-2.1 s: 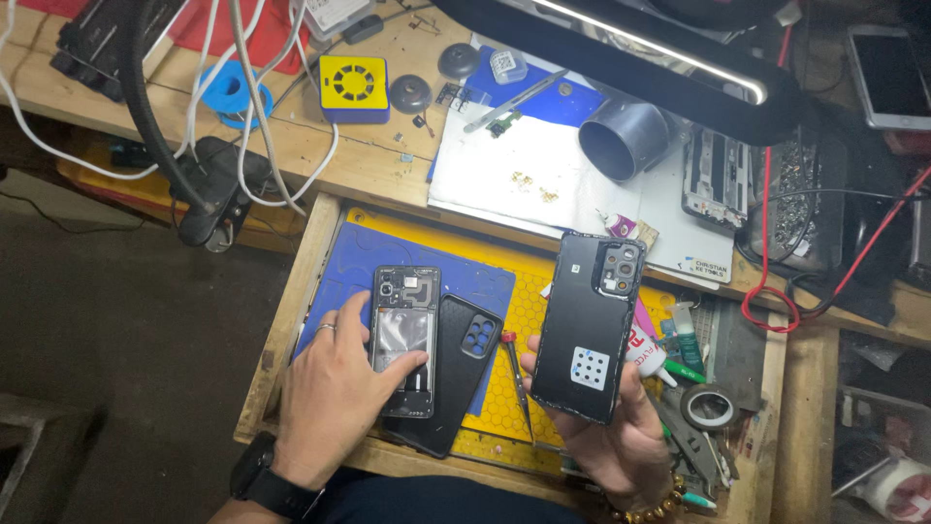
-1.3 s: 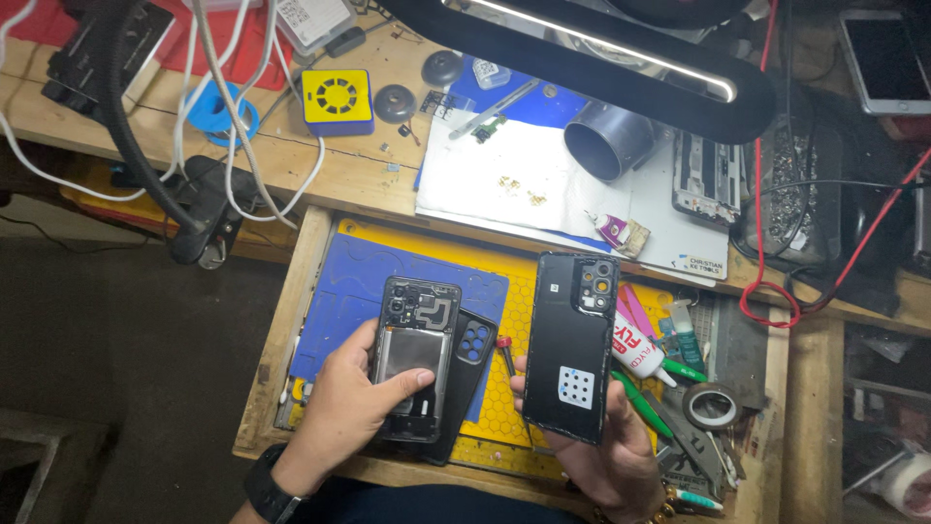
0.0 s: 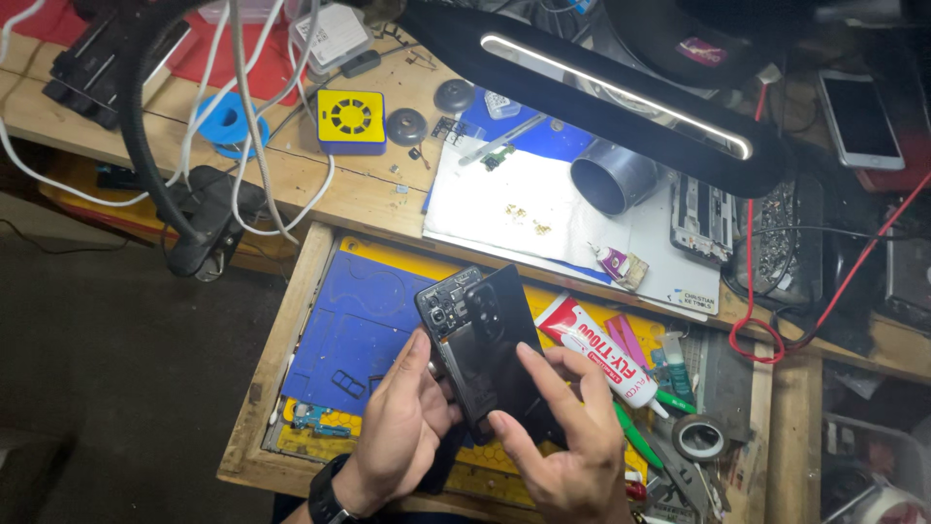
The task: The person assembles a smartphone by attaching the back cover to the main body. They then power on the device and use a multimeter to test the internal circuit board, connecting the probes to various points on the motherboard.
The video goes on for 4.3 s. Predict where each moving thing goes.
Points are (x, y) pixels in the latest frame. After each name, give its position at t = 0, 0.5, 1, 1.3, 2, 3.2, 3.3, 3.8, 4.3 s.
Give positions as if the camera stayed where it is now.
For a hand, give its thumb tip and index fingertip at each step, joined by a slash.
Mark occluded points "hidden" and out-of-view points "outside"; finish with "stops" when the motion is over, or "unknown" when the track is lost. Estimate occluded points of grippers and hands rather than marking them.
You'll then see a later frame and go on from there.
black smartphone body: (458, 349) (477, 364) (476, 363) (474, 363) (471, 362) (460, 364) stops
black phone back cover: (508, 357) (482, 359) (480, 361) (478, 360) (474, 359) (462, 363) stops
left hand: (416, 335)/(465, 320) (427, 340)/(465, 316) (428, 342)/(463, 314) (427, 344)/(461, 312) (424, 344)/(459, 312) (439, 355)/(458, 321) (438, 351)/(460, 320) (431, 340)/(460, 316) (440, 338)/(462, 318)
right hand: (497, 420)/(527, 355) (472, 419)/(497, 353) (466, 418)/(491, 352) (464, 418)/(488, 350) (458, 414)/(482, 348) (447, 433)/(475, 354) (460, 432)/(481, 358) (503, 388)/(491, 379) (497, 392)/(487, 380)

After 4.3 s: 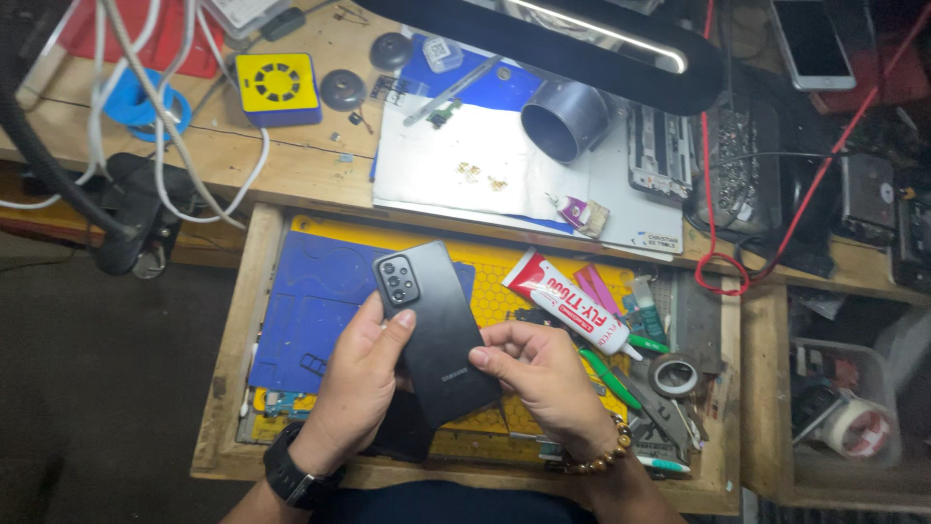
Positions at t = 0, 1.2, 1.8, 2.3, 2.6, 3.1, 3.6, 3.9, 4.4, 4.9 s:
black smartphone body: (436, 333) (429, 359) (429, 377) (433, 368) (425, 370) (425, 380) (430, 380) (430, 375) (438, 369) (457, 351)
black phone back cover: (436, 332) (429, 359) (428, 377) (431, 368) (423, 370) (422, 380) (427, 380) (429, 375) (438, 369) (457, 351)
left hand: (411, 309)/(432, 287) (423, 321)/(397, 270) (409, 303)/(414, 291) (460, 371)/(399, 270) (437, 348)/(405, 281) (392, 296)/(395, 290) (384, 294)/(406, 291) (375, 293)/(402, 275) (368, 301)/(392, 265) (421, 357)/(448, 318)
right hand: (477, 356)/(466, 347) (465, 410)/(458, 383) (458, 433)/(460, 400) (458, 423)/(468, 391) (447, 433)/(454, 399) (446, 436)/(457, 398) (458, 436)/(461, 407) (464, 429)/(463, 396) (474, 422)/(469, 381) (484, 402)/(482, 369)

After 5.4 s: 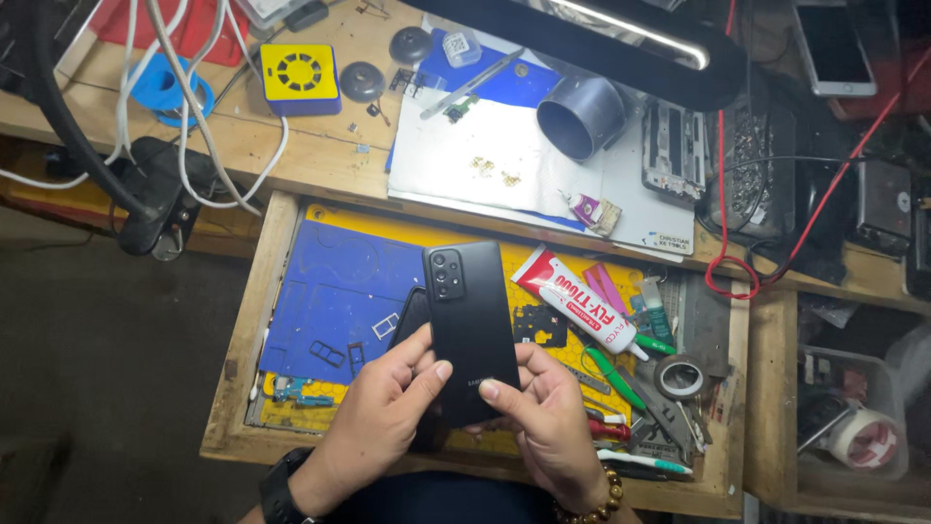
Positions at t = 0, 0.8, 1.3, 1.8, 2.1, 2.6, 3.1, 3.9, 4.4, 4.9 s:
black smartphone body: (471, 333) (468, 336) (471, 333) (472, 332) (472, 341) (496, 320) (462, 346) (466, 402) (487, 412) (492, 417)
left hand: (447, 366)/(464, 328) (448, 363)/(467, 332) (459, 378)/(476, 330) (471, 415)/(472, 317) (470, 388)/(470, 325) (416, 295)/(450, 299) (430, 332)/(438, 289) (434, 396)/(444, 374) (397, 323)/(381, 291) (386, 318)/(391, 288)
right hand: (488, 384)/(486, 364) (497, 373)/(482, 354) (486, 387)/(483, 351) (481, 388)/(481, 359) (484, 398)/(485, 364) (522, 365)/(544, 345) (508, 391)/(531, 323) (525, 432)/(526, 403) (544, 436)/(537, 427) (558, 439)/(552, 437)

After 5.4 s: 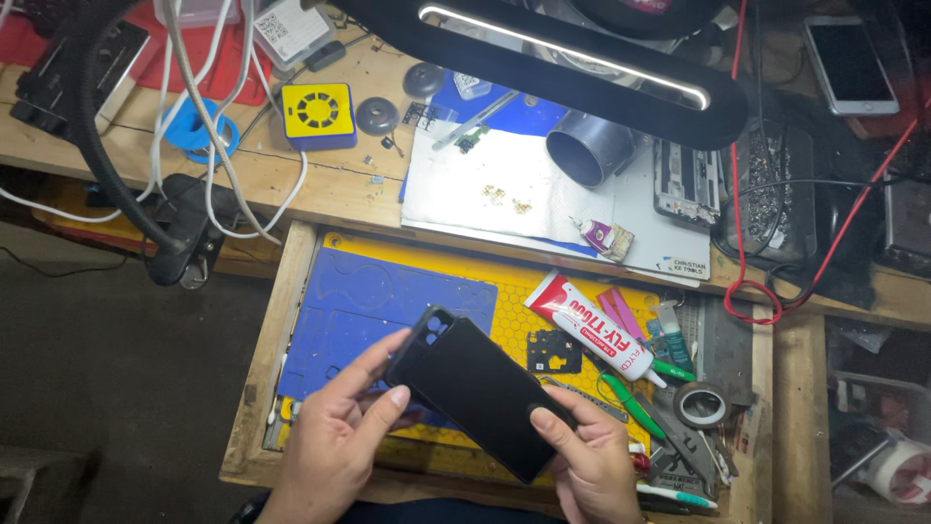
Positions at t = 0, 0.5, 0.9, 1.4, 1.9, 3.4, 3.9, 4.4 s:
black smartphone body: (487, 397) (486, 401) (491, 420) (486, 425) (472, 417) (466, 396) (481, 368) (472, 372)
black protective phone case: (444, 371) (460, 394) (481, 410) (485, 416) (473, 409) (468, 395) (482, 368) (473, 373)
left hand: (404, 393)/(411, 337) (426, 394)/(437, 354) (442, 397)/(453, 366) (442, 406)/(450, 377) (429, 409)/(436, 380) (411, 372)/(426, 345) (450, 374)/(454, 346) (459, 406)/(455, 355)
right hand: (542, 420)/(538, 390) (534, 425)/(534, 396) (537, 440)/(534, 410) (528, 441)/(546, 401) (552, 419)/(576, 381) (532, 428)/(536, 387) (499, 430)/(546, 364) (472, 432)/(521, 342)

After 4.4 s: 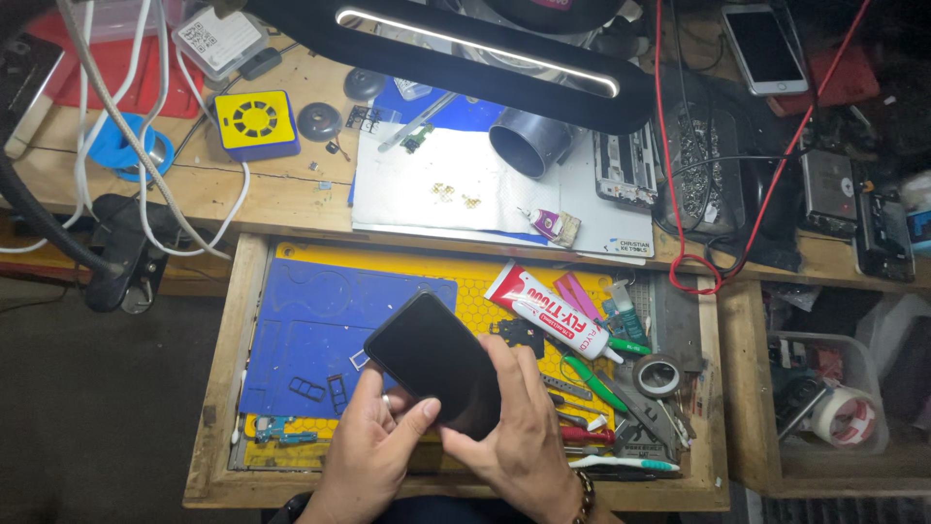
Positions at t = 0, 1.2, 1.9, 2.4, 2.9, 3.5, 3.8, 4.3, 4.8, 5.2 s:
black smartphone body: (441, 368) (450, 339) (418, 330) (312, 246) (318, 262) (309, 263) stops
black protective phone case: (441, 368) (450, 339) (418, 330) (312, 246) (318, 262) (309, 263) stops
small purple glue tube: (553, 226) (553, 226) (553, 226) (553, 226) (553, 226) (553, 226) (553, 226) (550, 234) (531, 361) (566, 353)
left hand: (431, 403)/(424, 354) (409, 369)/(413, 323) (377, 353)/(389, 310) (283, 272)/(297, 239) (292, 273)/(283, 240) (259, 298)/(238, 256) (373, 430)/(362, 428) (395, 447)/(383, 444) (254, 423)/(257, 402) (333, 458)/(327, 442)
right hand: (446, 427)/(485, 333) (452, 390)/(462, 325) (446, 390)/(463, 313) (493, 406)/(490, 354) (516, 421)/(512, 384) (523, 413)/(518, 377) (593, 327)/(596, 307) (536, 238)/(542, 213) (534, 368)/(517, 346) (574, 364)/(558, 340)

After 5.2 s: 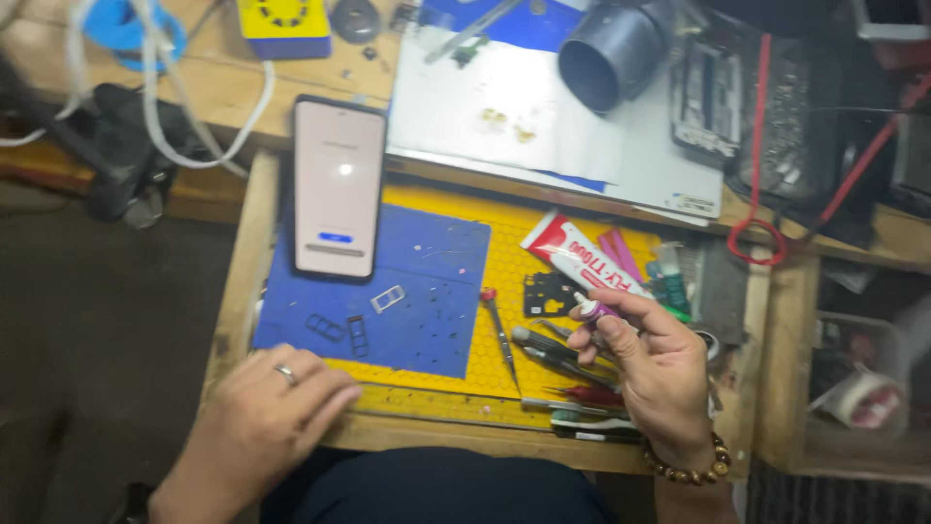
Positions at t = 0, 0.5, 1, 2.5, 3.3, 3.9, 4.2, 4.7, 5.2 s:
small purple glue tube: (599, 314) (653, 392) (652, 418) (516, 336) (501, 330) (500, 330) (500, 331) (506, 339) (520, 350)
small white glue cap: (621, 389) (621, 389) (621, 389) (460, 303) (446, 299) (445, 300) (446, 301) (479, 321) (487, 337)
left hand: (349, 397)/(344, 381) (504, 415)/(508, 404) (494, 423)/(496, 413) (450, 306)/(464, 299) (440, 300)/(457, 299) (441, 302)/(456, 299) (443, 304)/(458, 301) (476, 327)/(486, 317) (480, 338)/(501, 310)
right hand: (605, 327)/(590, 299) (634, 398)/(644, 371) (631, 410)/(629, 385) (484, 335)/(496, 298) (475, 333)/(482, 308) (470, 335)/(479, 310) (471, 335)/(479, 310) (480, 344)/(500, 323) (502, 358)/(521, 330)

